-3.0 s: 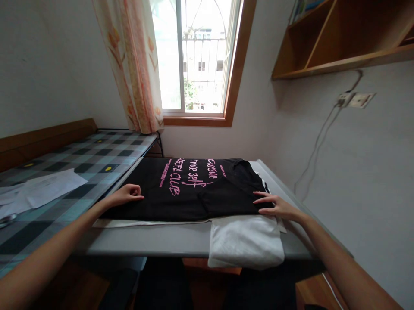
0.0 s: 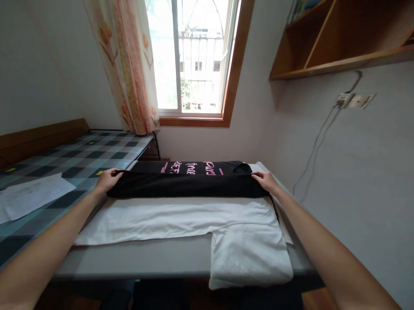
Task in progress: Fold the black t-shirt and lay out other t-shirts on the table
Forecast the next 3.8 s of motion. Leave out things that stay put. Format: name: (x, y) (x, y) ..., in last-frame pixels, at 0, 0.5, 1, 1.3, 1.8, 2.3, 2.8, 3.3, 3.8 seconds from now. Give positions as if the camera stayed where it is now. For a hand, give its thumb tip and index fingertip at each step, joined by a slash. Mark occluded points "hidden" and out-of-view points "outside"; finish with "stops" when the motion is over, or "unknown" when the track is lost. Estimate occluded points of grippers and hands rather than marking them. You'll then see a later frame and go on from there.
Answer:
left hand: (125, 173)/(122, 173) (129, 173)/(125, 173) (128, 175)/(124, 178) (124, 175)/(122, 178) (125, 178)/(122, 176) (129, 180)/(130, 178) (168, 179)/(170, 173) (185, 183)/(187, 177) (185, 175)/(182, 175)
right hand: (250, 176)/(248, 177) (246, 176)/(246, 176) (245, 177)/(247, 177) (247, 175)/(247, 176) (245, 176)/(246, 177) (246, 176)/(248, 177) (257, 182)/(258, 186) (252, 178)/(254, 179) (247, 175)/(248, 177)

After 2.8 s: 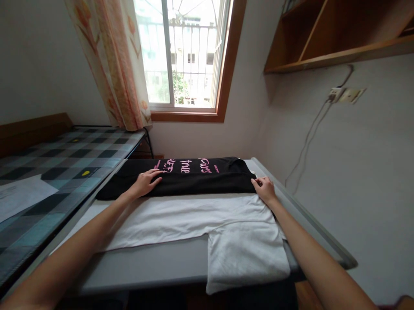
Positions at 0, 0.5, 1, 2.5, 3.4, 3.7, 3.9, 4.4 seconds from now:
left hand: (161, 178)/(163, 172) (180, 181)/(181, 175) (179, 174)/(176, 173) (112, 181)/(104, 183) (108, 186)/(106, 185) (120, 189)/(119, 187) (140, 193)/(141, 186) (148, 194)/(148, 187)
right hand: (253, 179)/(254, 182) (248, 175)/(250, 175) (243, 171)/(244, 173) (234, 183)/(232, 175) (234, 184)/(232, 175) (237, 183)/(235, 177) (238, 182)/(237, 178) (242, 180)/(242, 175)

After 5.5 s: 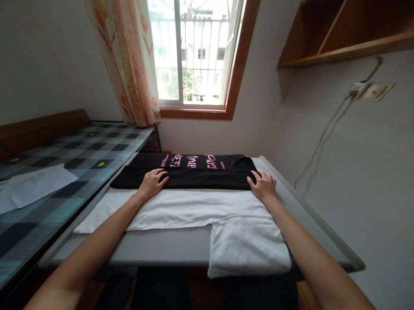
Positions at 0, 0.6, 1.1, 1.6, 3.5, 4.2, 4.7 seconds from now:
black t-shirt with pink lettering: (190, 171) (190, 171) (189, 171) (189, 171) (188, 180) stops
left hand: (168, 178)/(167, 174) (133, 186)/(139, 183) (121, 187)/(128, 182) (119, 187)/(125, 182) (97, 200)/(105, 199) (126, 192)/(125, 192) (170, 182)/(171, 174)
right hand: (249, 177)/(251, 171) (259, 187)/(251, 183) (259, 187)/(253, 183) (261, 189)/(255, 185) (274, 204)/(263, 201) (261, 196)/(260, 200) (237, 189)/(235, 182)

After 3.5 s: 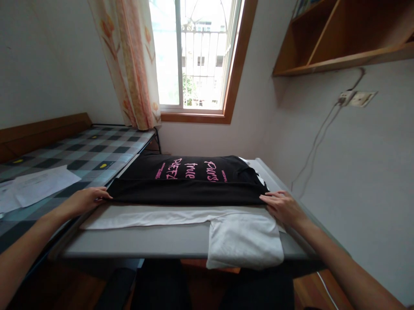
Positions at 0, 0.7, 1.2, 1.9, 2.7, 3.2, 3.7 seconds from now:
left hand: (102, 198)/(110, 197) (130, 190)/(129, 191) (172, 182)/(172, 174) (170, 183)/(169, 176) (173, 170)/(170, 164) (172, 174)/(169, 168) (170, 180)/(167, 172)
right hand: (268, 202)/(259, 200) (257, 195)/(256, 199) (234, 189)/(233, 183) (235, 189)/(233, 182) (226, 173)/(228, 168) (225, 177)/(227, 170) (227, 183)/(229, 175)

